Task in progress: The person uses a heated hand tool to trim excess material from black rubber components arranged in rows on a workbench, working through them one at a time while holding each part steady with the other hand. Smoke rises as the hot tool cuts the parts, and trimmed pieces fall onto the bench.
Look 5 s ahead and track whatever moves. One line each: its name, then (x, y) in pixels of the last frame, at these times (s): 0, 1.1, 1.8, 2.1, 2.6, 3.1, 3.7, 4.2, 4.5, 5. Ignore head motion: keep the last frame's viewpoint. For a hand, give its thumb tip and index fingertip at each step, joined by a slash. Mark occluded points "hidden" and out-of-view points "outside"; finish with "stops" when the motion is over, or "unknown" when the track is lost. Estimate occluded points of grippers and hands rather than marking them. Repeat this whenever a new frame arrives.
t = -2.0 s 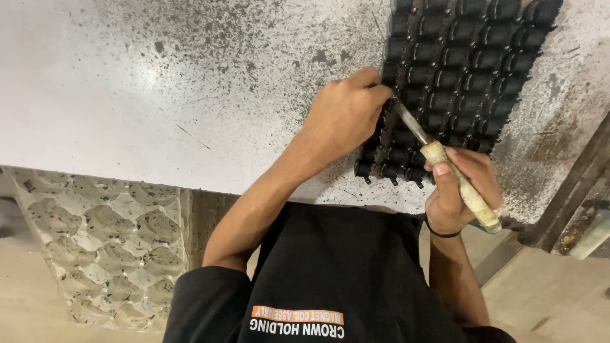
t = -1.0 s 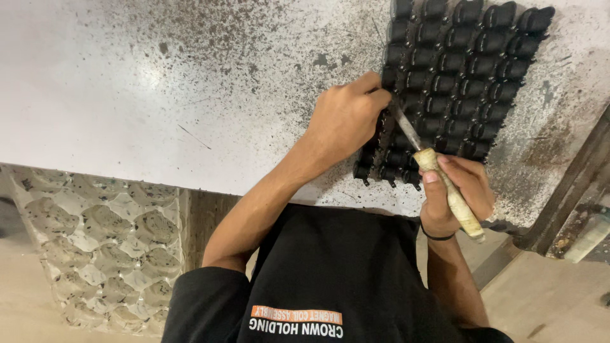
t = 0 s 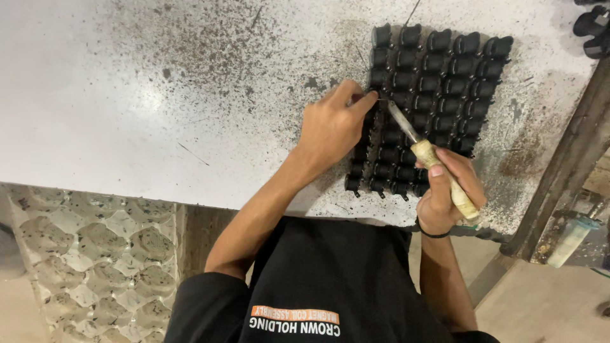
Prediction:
cream-handled soldering iron: (430, 159) (434, 150) (431, 158) (426, 162) (426, 165) (438, 158) (435, 152) (442, 147) (441, 146) (438, 153)
left hand: (360, 107)/(377, 90) (370, 103)/(371, 103) (362, 110)/(368, 107) (362, 115)/(368, 110) (364, 115)/(368, 107) (374, 82)/(403, 58) (370, 101)/(375, 95) (376, 98)/(379, 96) (370, 102)/(377, 97) (367, 103)/(374, 101)
right hand: (437, 166)/(443, 154) (449, 158)/(447, 147) (440, 165)/(440, 154) (438, 170)/(441, 158) (435, 173)/(437, 160) (450, 167)/(452, 153) (446, 161)/(449, 147) (460, 156)/(457, 142) (461, 154)/(457, 142) (456, 161)/(455, 148)

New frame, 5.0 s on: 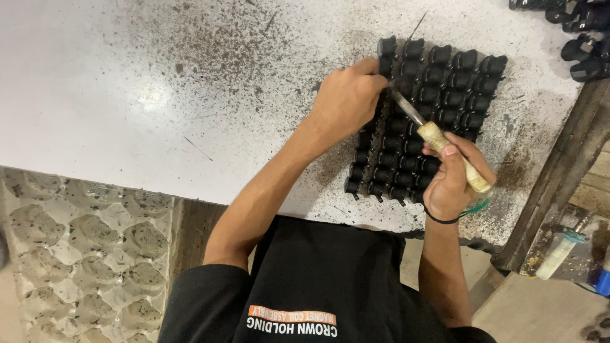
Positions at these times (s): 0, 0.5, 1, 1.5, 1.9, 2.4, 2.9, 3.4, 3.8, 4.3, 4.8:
cream-handled soldering iron: (437, 139) (437, 141) (461, 140) (444, 128) (447, 124) (449, 126) (453, 127) (462, 128) (472, 110) (466, 100) (469, 102)
short piece of solder wire: hidden hidden hidden (391, 70) hidden hidden hidden hidden hidden (410, 48) (412, 51)
left hand: (374, 88)/(380, 87) (378, 91)/(379, 89) (392, 94)/(412, 85) (370, 82)/(384, 69) (385, 76)/(385, 76) (383, 79)/(390, 74) (387, 76)/(391, 73) (395, 74)/(397, 67) (423, 16)/outside (392, 53)/(401, 47) (395, 51)/(396, 53)
right hand: (453, 147)/(453, 135) (449, 151)/(450, 138) (479, 149)/(480, 136) (451, 135)/(455, 123) (462, 131)/(461, 119) (466, 131)/(463, 121) (468, 135)/(468, 122) (481, 133)/(480, 119) (486, 113)/(483, 100) (478, 106)/(477, 93) (483, 105)/(481, 95)

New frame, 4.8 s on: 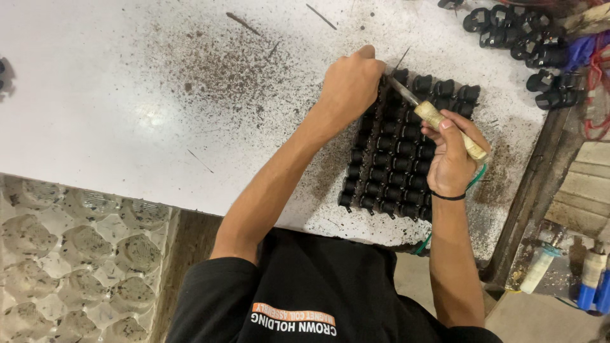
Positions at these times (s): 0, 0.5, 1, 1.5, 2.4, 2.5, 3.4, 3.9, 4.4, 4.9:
cream-handled soldering iron: (434, 117) (435, 118) (434, 117) (433, 117) (536, 301) (539, 309) (586, 244) stops
blue-handled soldering iron: (592, 270) (592, 270) (592, 270) (592, 270) (592, 270) (592, 270) (589, 265) (527, 277) (534, 208) (527, 111)
short piece of solder wire: (386, 74) (386, 75) hidden hidden (444, 295) (451, 294) (453, 276) (486, 286) (500, 225) (458, 129)
left hand: (371, 74)/(372, 76) (375, 77)/(378, 77) (373, 73)/(378, 74) (371, 75)/(373, 75) (439, 294)/(444, 294) (446, 290)/(447, 291) (449, 274)/(450, 273) (481, 281)/(486, 283) (492, 222)/(500, 221) (468, 16)/(497, 16)
right hand: (447, 122)/(445, 113) (449, 122)/(446, 114) (446, 123)/(445, 113) (446, 124)/(446, 114) (536, 317)/(533, 303) (532, 326)/(528, 305) (568, 260)/(584, 264) (481, 273)/(500, 275) (473, 250)/(507, 214) (513, 116)/(509, 92)

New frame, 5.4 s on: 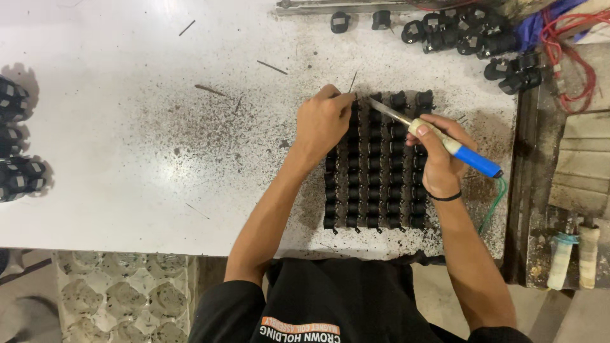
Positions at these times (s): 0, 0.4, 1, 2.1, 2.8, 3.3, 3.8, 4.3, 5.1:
blue-handled soldering iron: (431, 134) (431, 133) (433, 133) (439, 150) (430, 154) (430, 154) (431, 155) (429, 155) (429, 178)
short piece of solder wire: (358, 98) (360, 99) (359, 100) hidden (362, 117) (362, 117) (362, 116) (361, 115) (361, 135)
left hand: (346, 106)/(353, 97) (352, 100)/(354, 101) (350, 103)/(355, 100) (344, 116)/(347, 106) (350, 121)/(354, 118) (349, 120)/(352, 120) (352, 123)/(353, 122) (353, 119)/(355, 117) (349, 142)/(355, 135)
right hand: (422, 127)/(423, 117) (425, 124)/(422, 115) (431, 124)/(427, 115) (439, 141)/(438, 130) (429, 144)/(426, 136) (430, 146)/(427, 137) (432, 147)/(429, 138) (432, 147)/(428, 138) (429, 170)/(429, 160)

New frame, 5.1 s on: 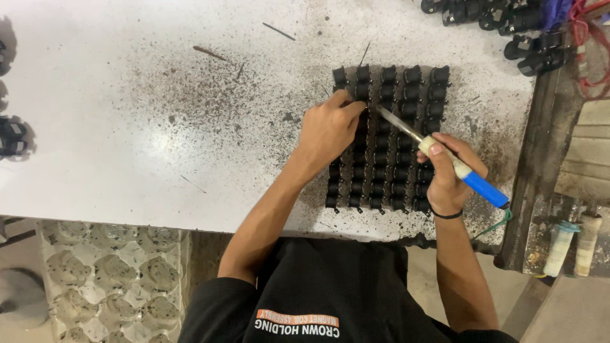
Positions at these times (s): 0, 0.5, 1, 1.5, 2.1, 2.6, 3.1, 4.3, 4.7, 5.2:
blue-handled soldering iron: (437, 152) (438, 149) (437, 151) (441, 149) (432, 172) (434, 168) (440, 168) (435, 183) stops
short piece of solder wire: (369, 107) (370, 106) (368, 107) (368, 114) (368, 122) (369, 122) (369, 122) hidden (368, 137) (367, 143)
left hand: (355, 113)/(362, 106) (356, 112)/(364, 104) (358, 112)/(362, 109) (358, 108)/(364, 100) (355, 132)/(362, 123) (354, 129)/(370, 119) (357, 129)/(363, 124) (358, 146)/(365, 135) stops
right hand: (436, 145)/(437, 136) (438, 142)/(434, 132) (439, 143)/(437, 133) (444, 141)/(440, 131) (430, 166)/(432, 155) (435, 161)/(433, 152) (437, 162)/(437, 152) (435, 177)/(433, 167) stops

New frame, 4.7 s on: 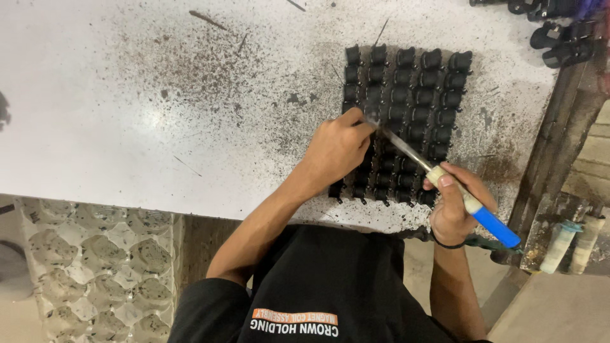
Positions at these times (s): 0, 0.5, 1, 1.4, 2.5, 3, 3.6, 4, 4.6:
blue-handled soldering iron: (446, 182) (444, 183) (466, 189) (433, 210) (438, 200) (434, 207) (437, 201) (452, 214) (438, 213)
short piece of solder wire: (376, 128) (375, 134) (374, 140) (373, 144) (377, 142) (377, 141) (378, 140) (375, 148) (372, 159)
left hand: (366, 136)/(375, 126) (365, 135)/(371, 129) (366, 132)/(365, 126) (362, 153)/(368, 144) (361, 150)/(373, 140) (366, 154)/(373, 143) (363, 149)/(371, 140) (359, 159)/(360, 149) (359, 174)/(367, 159)
right hand: (443, 178)/(444, 166) (446, 178)/(447, 166) (468, 184)/(466, 172) (429, 204)/(435, 193) (439, 196)/(439, 184) (434, 198)/(437, 186) (436, 197)/(439, 187) (456, 212)/(464, 201) (438, 209)/(436, 197)

